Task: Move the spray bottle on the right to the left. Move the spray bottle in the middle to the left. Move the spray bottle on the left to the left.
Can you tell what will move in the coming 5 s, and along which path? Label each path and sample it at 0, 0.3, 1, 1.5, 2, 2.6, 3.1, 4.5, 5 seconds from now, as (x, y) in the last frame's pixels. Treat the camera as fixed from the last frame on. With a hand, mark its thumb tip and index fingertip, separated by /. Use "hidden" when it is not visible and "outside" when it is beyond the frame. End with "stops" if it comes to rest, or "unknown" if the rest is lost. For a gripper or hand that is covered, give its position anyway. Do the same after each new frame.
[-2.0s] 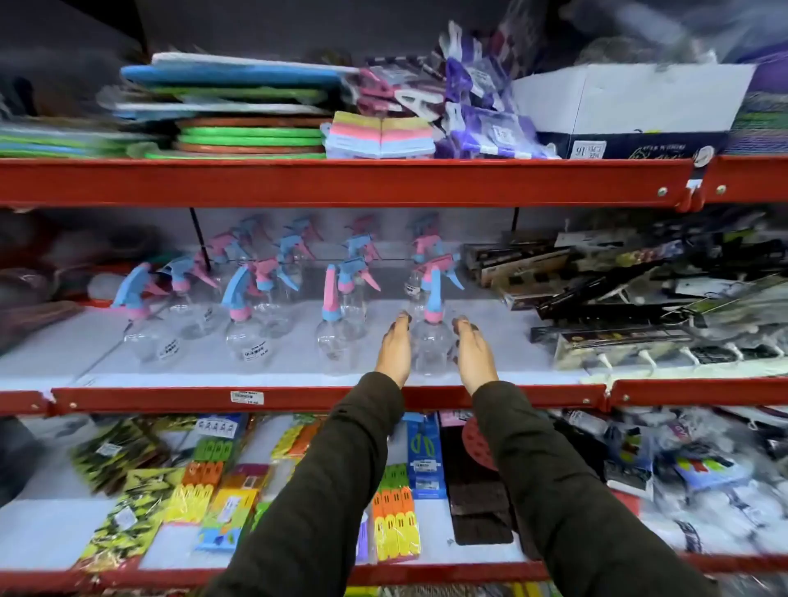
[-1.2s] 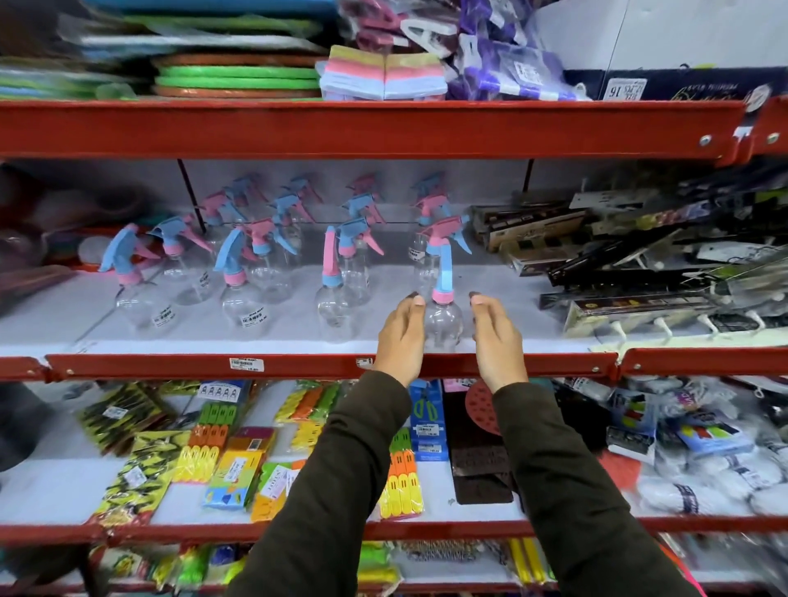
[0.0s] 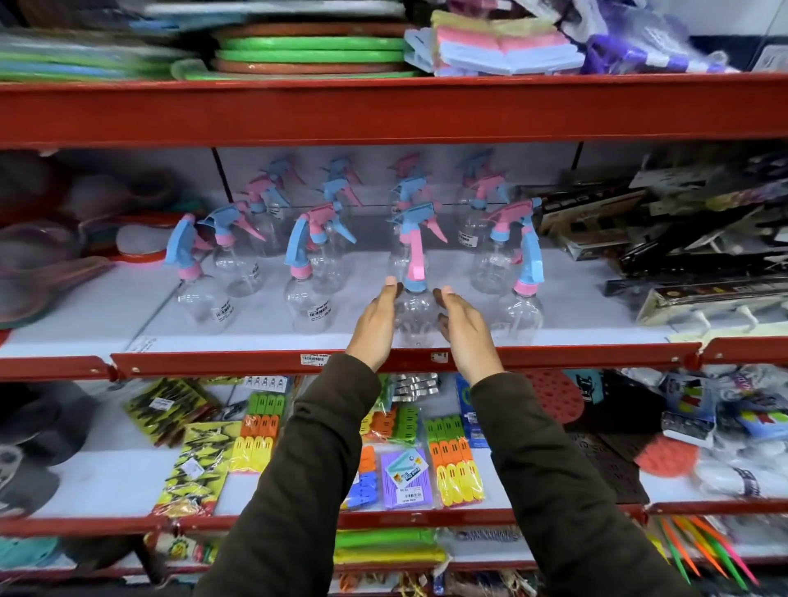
clear spray bottle with blue head and pink collar: (304, 283) (304, 283) (304, 283) (297, 291) (296, 302) stops
clear spray bottle with blue head and pink collar: (197, 283) (197, 283) (197, 283) (197, 283) (197, 283) (197, 283) (178, 299) (175, 306) (173, 305)
left hand: (391, 279)/(408, 282) (399, 283)/(413, 283) (277, 292)/(287, 275) (268, 284)/(294, 287) (253, 296)/(273, 287) (143, 284)/(161, 276) (119, 286)/(168, 285) (119, 293)/(168, 290) (141, 321)/(148, 308)
right hand: (442, 289)/(426, 287) (441, 297)/(428, 293) (348, 298)/(341, 293) (311, 286)/(303, 288) (318, 305)/(316, 293) (215, 290)/(215, 284) (172, 299)/(178, 299) (178, 318)/(191, 308) (203, 321)/(203, 307)

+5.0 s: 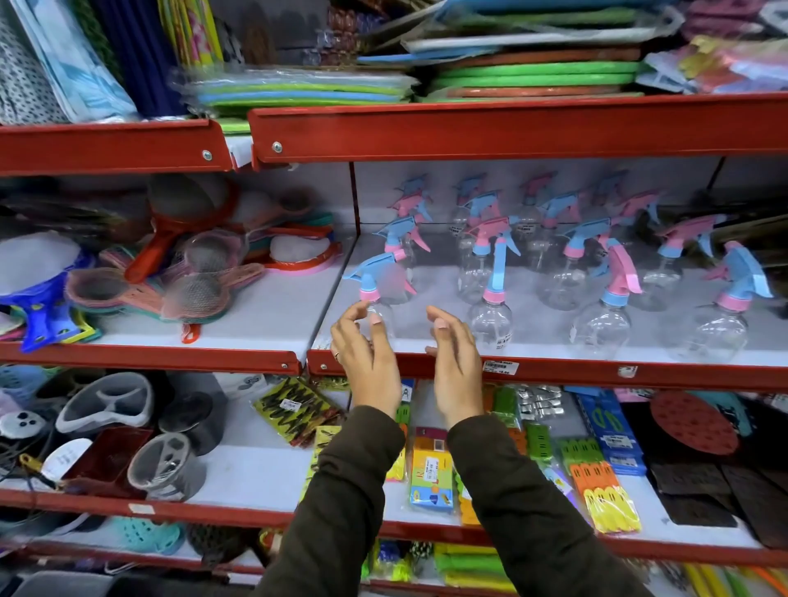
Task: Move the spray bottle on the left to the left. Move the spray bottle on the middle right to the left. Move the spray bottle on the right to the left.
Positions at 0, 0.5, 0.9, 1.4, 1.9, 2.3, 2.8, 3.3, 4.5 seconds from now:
left hand: (374, 318)/(371, 307) (473, 313)/(478, 305) (476, 291)/(482, 300) (476, 300)/(485, 295) (545, 306)/(549, 312) (616, 315)/(603, 304) (598, 304)/(596, 299) (599, 302)/(599, 303) (733, 324)/(711, 313)
right hand: (437, 320)/(424, 308) (516, 306)/(496, 301) (527, 328)/(505, 319) (524, 320)/(505, 315) (629, 332)/(605, 325) (645, 306)/(617, 303) (656, 318)/(633, 315) (641, 324)/(622, 314) (786, 333)/(752, 316)

